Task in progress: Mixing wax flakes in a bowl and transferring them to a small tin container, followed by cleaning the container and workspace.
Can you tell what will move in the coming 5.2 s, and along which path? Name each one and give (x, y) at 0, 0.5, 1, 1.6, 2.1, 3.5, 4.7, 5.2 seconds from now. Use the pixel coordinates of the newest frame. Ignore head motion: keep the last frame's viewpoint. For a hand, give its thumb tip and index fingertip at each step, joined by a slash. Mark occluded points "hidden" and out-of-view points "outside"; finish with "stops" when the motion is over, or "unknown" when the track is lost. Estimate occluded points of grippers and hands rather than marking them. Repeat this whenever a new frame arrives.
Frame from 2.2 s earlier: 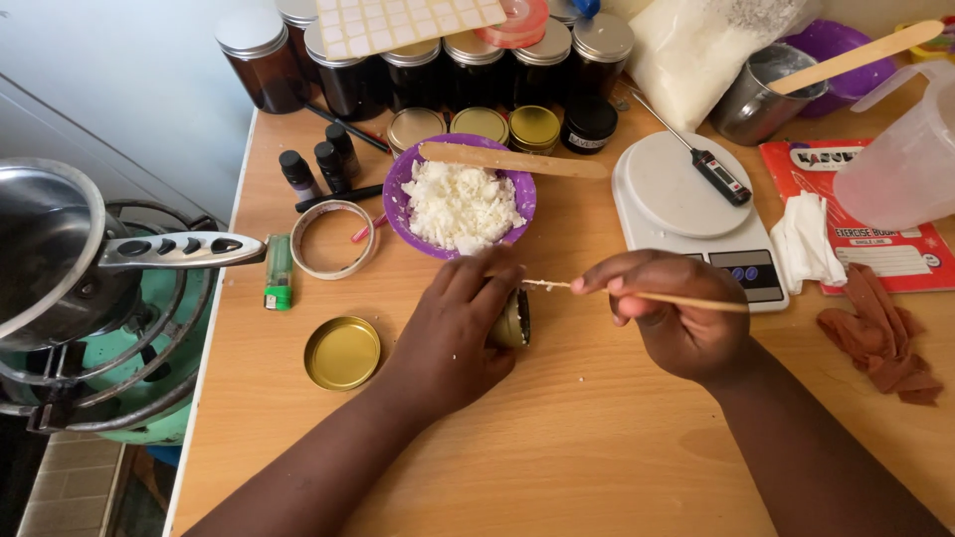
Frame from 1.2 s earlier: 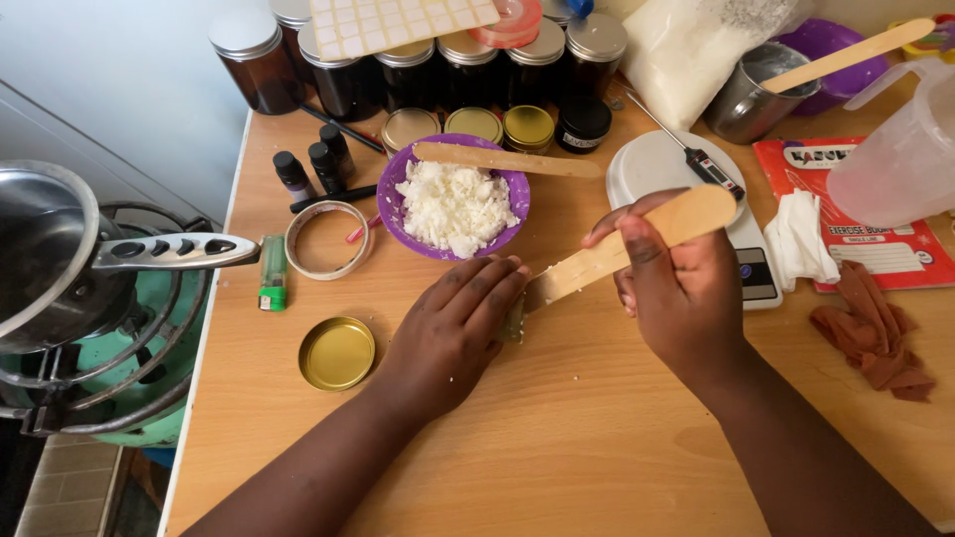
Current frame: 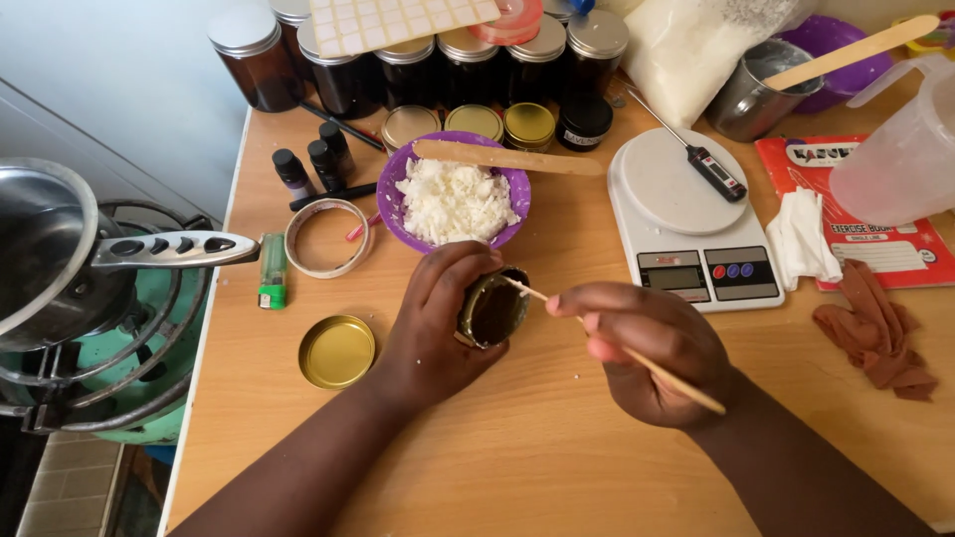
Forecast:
small gold tin: (492, 307) (477, 297) (467, 292) (458, 286) (482, 292) (503, 328) (506, 338) (500, 324)
wooden stirring stick: (612, 343) (610, 266) (595, 274) (587, 285) (629, 321) (612, 287) (591, 279) (624, 315)
left hand: (509, 326)/(494, 261) (496, 300)/(472, 252) (482, 282)/(462, 250) (477, 278)/(447, 243) (507, 328)/(486, 246) (510, 372)/(516, 281) (509, 370)/(523, 296) (506, 356)/(516, 281)
right hand: (607, 348)/(603, 329) (652, 233)/(635, 244) (635, 251)/(617, 249) (630, 270)/(606, 267) (644, 329)/(639, 309) (622, 271)/(599, 274) (598, 266)/(588, 282) (609, 321)/(584, 316)

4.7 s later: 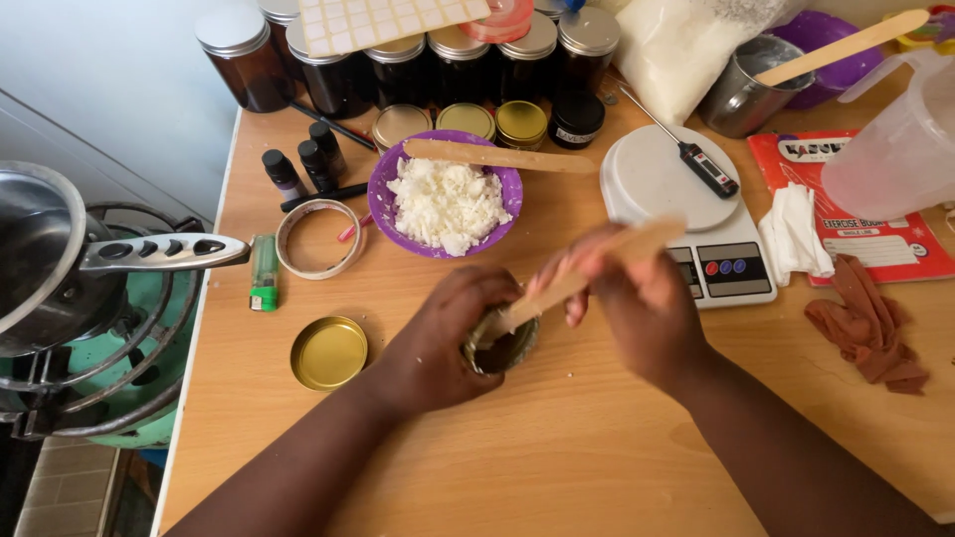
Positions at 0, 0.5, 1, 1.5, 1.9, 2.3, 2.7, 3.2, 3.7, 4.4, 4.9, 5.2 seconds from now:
small gold tin: (500, 337) (493, 324) (465, 287) (476, 288) (482, 306) (488, 293) (499, 309) (499, 311) (433, 255) (319, 346) (281, 304) (281, 304)
wooden stirring stick: (582, 277) (615, 313) (628, 296) (640, 250) (616, 265) (649, 223) (586, 243) (622, 222) (578, 253) (605, 228) (608, 190) (530, 201)
left hand: (503, 369)/(516, 295) (500, 355)/(508, 280) (491, 320)/(461, 239) (504, 326)/(452, 234) (504, 353)/(475, 244) (521, 333)/(434, 240) (534, 353)/(450, 235) (514, 368)/(467, 231) (470, 299)/(385, 203) (346, 381)/(300, 318) (383, 324)/(344, 264) (532, 216)/(477, 60)
right hand: (589, 264)/(580, 280) (600, 318)/(575, 314) (658, 288)/(652, 274) (693, 233)/(682, 232) (665, 253)/(644, 247) (716, 202)/(696, 203) (658, 218)/(634, 219) (690, 177)/(673, 188) (645, 201)/(629, 211) (664, 184)/(653, 196) (676, 195)/(644, 184) (514, 216)/(515, 186)

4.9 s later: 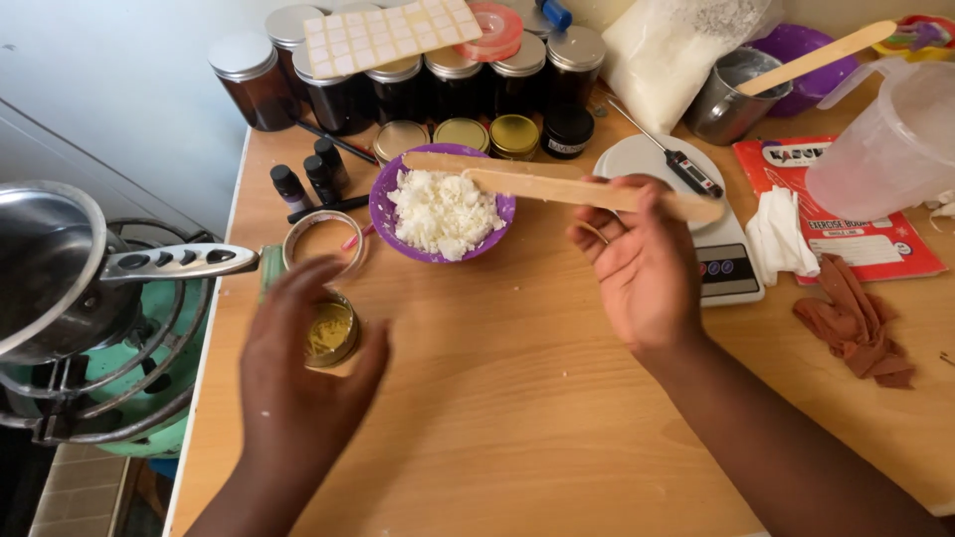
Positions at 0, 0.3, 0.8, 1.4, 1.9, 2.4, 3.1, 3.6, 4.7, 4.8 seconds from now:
wooden stirring stick: (589, 194) (511, 203) (393, 133) (364, 134) (388, 138) (357, 134) (366, 135) (359, 137) (379, 132) (380, 127)
wooden stirring stick: (489, 164) (489, 164) (485, 167) (446, 173) (428, 149) (455, 168) (455, 177) (456, 192) (470, 180) (466, 174)
left hand: (380, 322)/(343, 266) (516, 218)/(460, 77) (432, 29)/outside (338, 5)/outside (319, 36)/(321, 21) (223, 55)/(266, 66) (235, 54)/(276, 63) (216, 54)/(266, 82) outside/(396, 34) outside/(403, 54)
right hand: (651, 197)/(622, 189) (496, 216)/(498, 189) (508, 182)/(512, 173) (485, 206)/(475, 201) (472, 227)/(457, 152) (490, 240)/(474, 174) (492, 248)/(474, 183) (488, 268)/(475, 198) (509, 242)/(489, 180) (508, 244)/(485, 171)

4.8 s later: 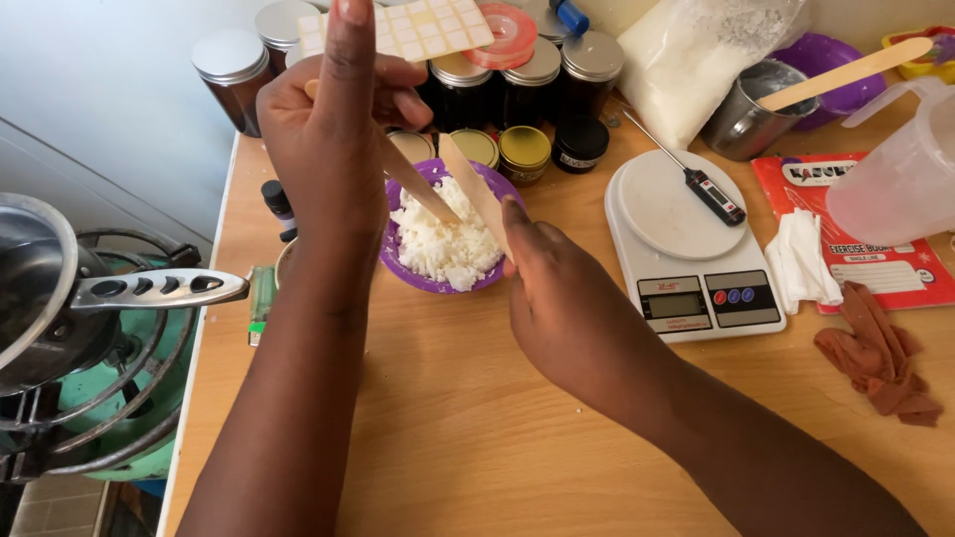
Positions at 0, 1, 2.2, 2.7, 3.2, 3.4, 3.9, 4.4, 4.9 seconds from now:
wooden stirring stick: (395, 163) (411, 176) (384, 173) (391, 159) (359, 145) (356, 154) (322, 154) (328, 156) (353, 176)
wooden stirring stick: (480, 197) (454, 179) (456, 185) (477, 187) (473, 224) (475, 226) (525, 192) (542, 158) (531, 182)
left hand: (348, 9)/(423, 77) (291, 38)/(376, 120) (266, 112)/(288, 147) (311, 75)/(294, 123) (224, 66)/(227, 130) (234, 57)/(236, 105) (166, 45)/(176, 96) (196, 61)/(209, 129) (270, 91)/(271, 137)
right hand: (527, 278)/(503, 196) (505, 290)/(478, 189) (492, 319)/(480, 224) (527, 268)/(495, 191) (522, 261)/(472, 237) (535, 255)/(480, 225) (575, 173)/(564, 171) (585, 103)/(634, 119) (547, 139)/(592, 148)

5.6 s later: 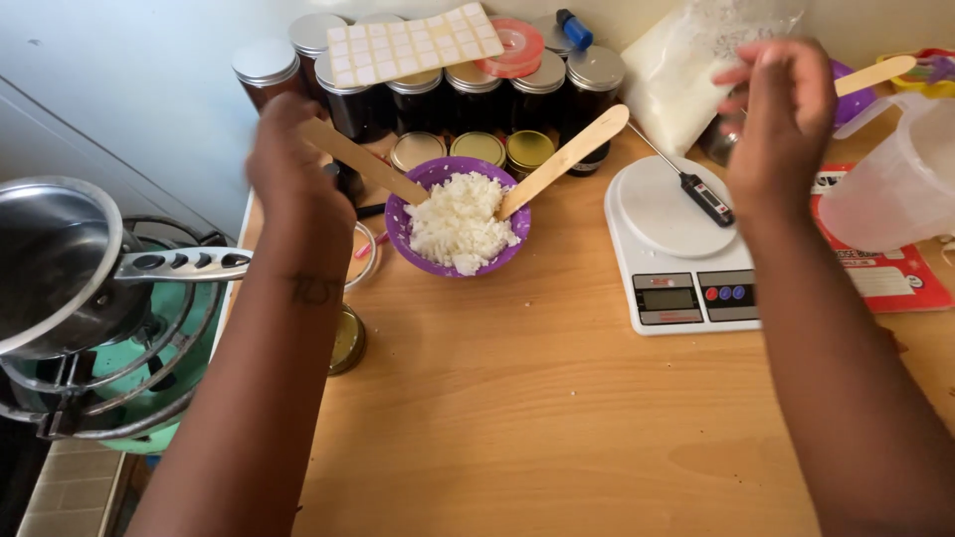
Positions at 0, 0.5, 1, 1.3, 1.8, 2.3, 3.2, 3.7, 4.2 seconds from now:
wooden stirring stick: (361, 158) (686, 146) stops
purple bowl of wax flakes: (457, 218) (457, 218) (457, 216) (457, 215) (463, 199) (708, 182) (748, 203) stops
white digital kitchen scale: (686, 245) (676, 244) (598, 260) (598, 266) (598, 266) (598, 266) (598, 266) (610, 263) (617, 260)
left hand: (306, 106)/(315, 119) (274, 201)/(314, 207) (363, 225)/(380, 216) (356, 221)/(384, 210) (350, 219)/(392, 200) (600, 149)/(650, 158) (628, 201)/(597, 181) (516, 257)/(530, 251) (521, 248)/(549, 235)
right hand: (771, 54)/(749, 56) (703, 168)/(713, 226) (626, 186)/(639, 220) (543, 211)/(534, 210) (538, 183)/(535, 184) (785, 179)/(766, 171) (855, 205)/(871, 183) (663, 238)/(651, 243) (711, 230)/(707, 185)

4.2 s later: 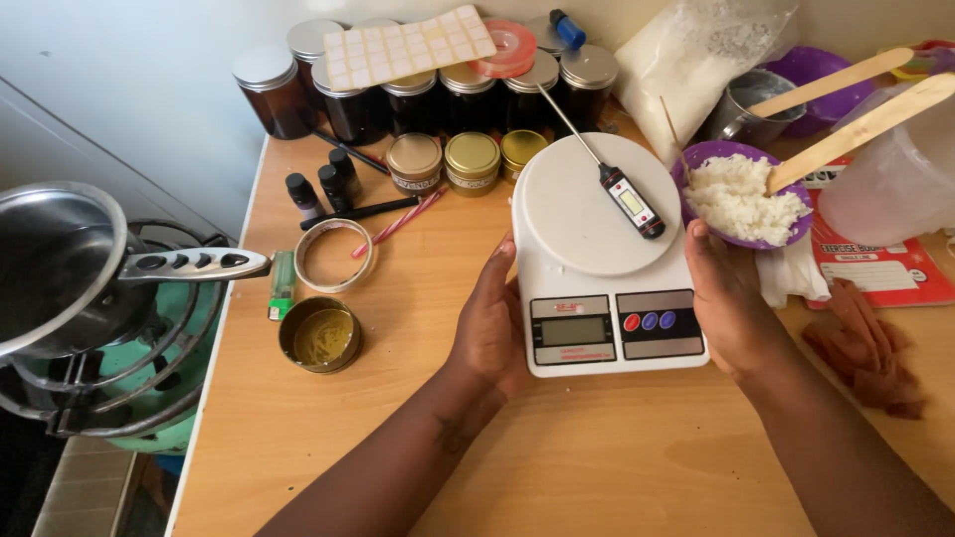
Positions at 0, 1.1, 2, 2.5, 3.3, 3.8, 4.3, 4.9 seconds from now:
white digital kitchen scale: (607, 254) (468, 234) (480, 229) (439, 227) (383, 211) (383, 213) (386, 215) (391, 213)
black digital probe thermometer: (628, 197) (345, 247) (319, 260) (253, 299) (199, 322) (200, 313) stops
reddish-brown cloth: (864, 349) (710, 274) (649, 219) (585, 187) (541, 201) (563, 224) (516, 240) (569, 191)
left hand: (511, 242)/(541, 230) (399, 255)/(394, 245) (399, 250)/(400, 200) (358, 244)/(344, 188) (302, 229)/(288, 170) (300, 233)/(289, 175) stops
right hand: (699, 221)/(697, 178) (707, 256)/(717, 286) (662, 213)/(668, 221) (586, 200)/(595, 195) (539, 198)/(551, 184) (582, 197)/(563, 197) (526, 246)/(511, 247) (591, 212)/(570, 198)

